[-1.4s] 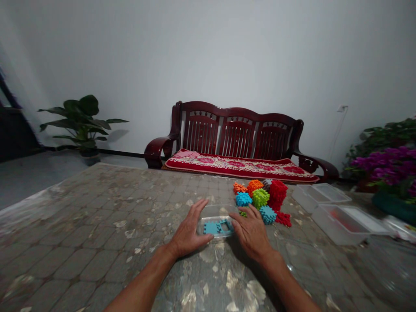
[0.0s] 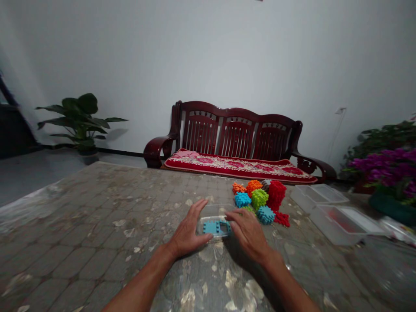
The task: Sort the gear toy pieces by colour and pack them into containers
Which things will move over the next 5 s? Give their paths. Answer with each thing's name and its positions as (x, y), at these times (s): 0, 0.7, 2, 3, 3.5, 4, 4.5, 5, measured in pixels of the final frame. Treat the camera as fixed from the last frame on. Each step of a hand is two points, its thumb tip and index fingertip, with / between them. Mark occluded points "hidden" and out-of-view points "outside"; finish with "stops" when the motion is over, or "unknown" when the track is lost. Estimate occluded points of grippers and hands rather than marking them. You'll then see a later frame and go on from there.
teal square tile: hidden (265, 214) (232, 214) (224, 222) stops
teal square frame piece: hidden hidden hidden (265, 213) (244, 211) (206, 224) stops
right hand: (233, 222)/(225, 215) (231, 212)/(222, 210) (239, 219)/(238, 202) (268, 219)/(271, 209) (244, 217)/(246, 202) (235, 214)/(233, 203) (266, 218)/(272, 210) (267, 216)/(272, 207)

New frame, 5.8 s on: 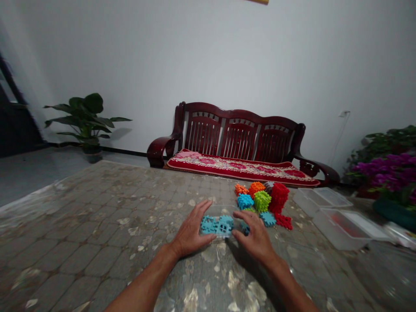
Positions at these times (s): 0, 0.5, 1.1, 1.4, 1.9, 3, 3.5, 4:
teal gear piece: (268, 218) (266, 217) (266, 217) (262, 212) (235, 217) (229, 222) (229, 222) hidden
teal square tile: hidden hidden hidden hidden (268, 219) (265, 218) (266, 212) (228, 218)
right hand: (235, 229)/(234, 214) (265, 217)/(267, 209) (270, 223)/(271, 213) (264, 217)/(267, 206) (241, 226)/(239, 207) (268, 224)/(270, 213) (266, 217)/(273, 207) (232, 228)/(233, 207)

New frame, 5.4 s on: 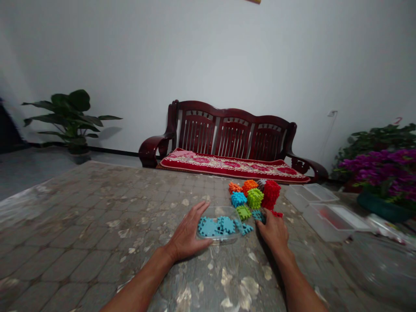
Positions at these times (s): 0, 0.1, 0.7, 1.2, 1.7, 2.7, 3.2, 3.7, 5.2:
teal perforated piece: (258, 216) (258, 216) (258, 216) (258, 216) (254, 215) (219, 219) (218, 223) (217, 224) (221, 219)
right hand: (260, 220)/(263, 210) (260, 220)/(263, 210) (256, 218)/(253, 213) (245, 233)/(244, 225) (250, 217)/(249, 211) (225, 220)/(220, 214) (222, 223)/(218, 219) (221, 222)/(217, 220) (250, 237)/(233, 230)

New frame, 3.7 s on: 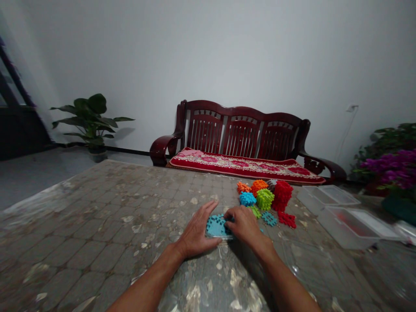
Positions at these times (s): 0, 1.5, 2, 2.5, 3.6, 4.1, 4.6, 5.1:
teal triangle piece: hidden (251, 234) (257, 243) (258, 236) (231, 221) (230, 221) hidden hidden
right hand: (230, 222)/(225, 220) (260, 239)/(242, 231) (270, 244)/(256, 240) (272, 243)/(264, 240) (241, 227)/(231, 225) (242, 217)/(232, 215) (271, 224)/(269, 214) (269, 222)/(270, 214)

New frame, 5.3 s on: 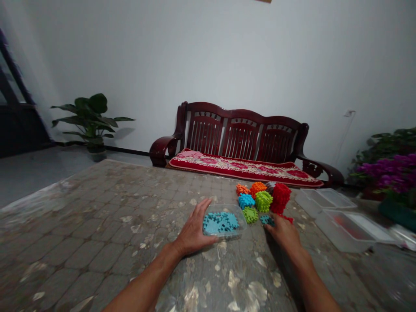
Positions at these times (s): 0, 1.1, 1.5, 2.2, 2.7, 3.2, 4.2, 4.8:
small clear plastic container: (222, 223) (221, 222) (220, 223) (221, 221) (221, 220) (220, 221) (212, 214) (212, 214)
teal perforated gear piece: (266, 219) (222, 217) (220, 219) (220, 219) (220, 219) (220, 219) hidden hidden
bright blue triangle piece: hidden hidden (245, 198) (245, 199) (244, 200) (235, 200) (238, 230) (238, 230)
left hand: (214, 238)/(211, 201) (214, 237)/(213, 200) (214, 237)/(213, 201) (209, 234)/(211, 201) (210, 234)/(211, 201) (209, 234)/(211, 201) (204, 223)/(203, 196) (204, 223)/(204, 196)
right hand: (268, 225)/(270, 216) (233, 226)/(224, 205) (230, 215)/(220, 205) (249, 204)/(248, 197) (253, 206)/(248, 203) (240, 204)/(236, 201) (249, 215)/(245, 215) (248, 218)/(252, 208)

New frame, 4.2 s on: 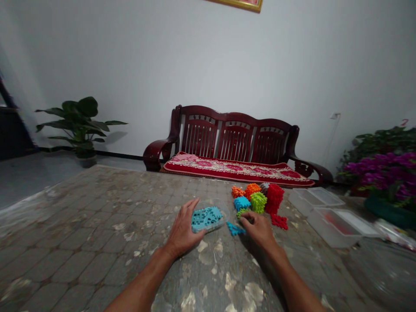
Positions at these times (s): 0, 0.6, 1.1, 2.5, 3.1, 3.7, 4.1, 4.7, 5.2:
bright blue triangle piece: (235, 230) (235, 230) (235, 230) (235, 230) (235, 230) (235, 230) (235, 230) (232, 233) (235, 238)
short stack of green gear pieces: (242, 214) (244, 215) (256, 217) (264, 219) stops
stack of bright blue gear pieces: (242, 204) (242, 204) (242, 204) (240, 204) (239, 218) stops
left hand: (200, 227)/(199, 199) (201, 227)/(200, 199) (201, 227)/(200, 199) (201, 224)/(198, 198) (200, 229)/(199, 200) (195, 239)/(197, 204) (199, 240)/(197, 205) stops
right hand: (244, 217)/(241, 217) (244, 220)/(248, 210) (257, 221)/(257, 215) (241, 210)/(253, 197) (243, 226)/(248, 204) (256, 228)/(253, 209) (247, 232)/(241, 230) (240, 240)/(236, 243) (235, 237)/(237, 243)

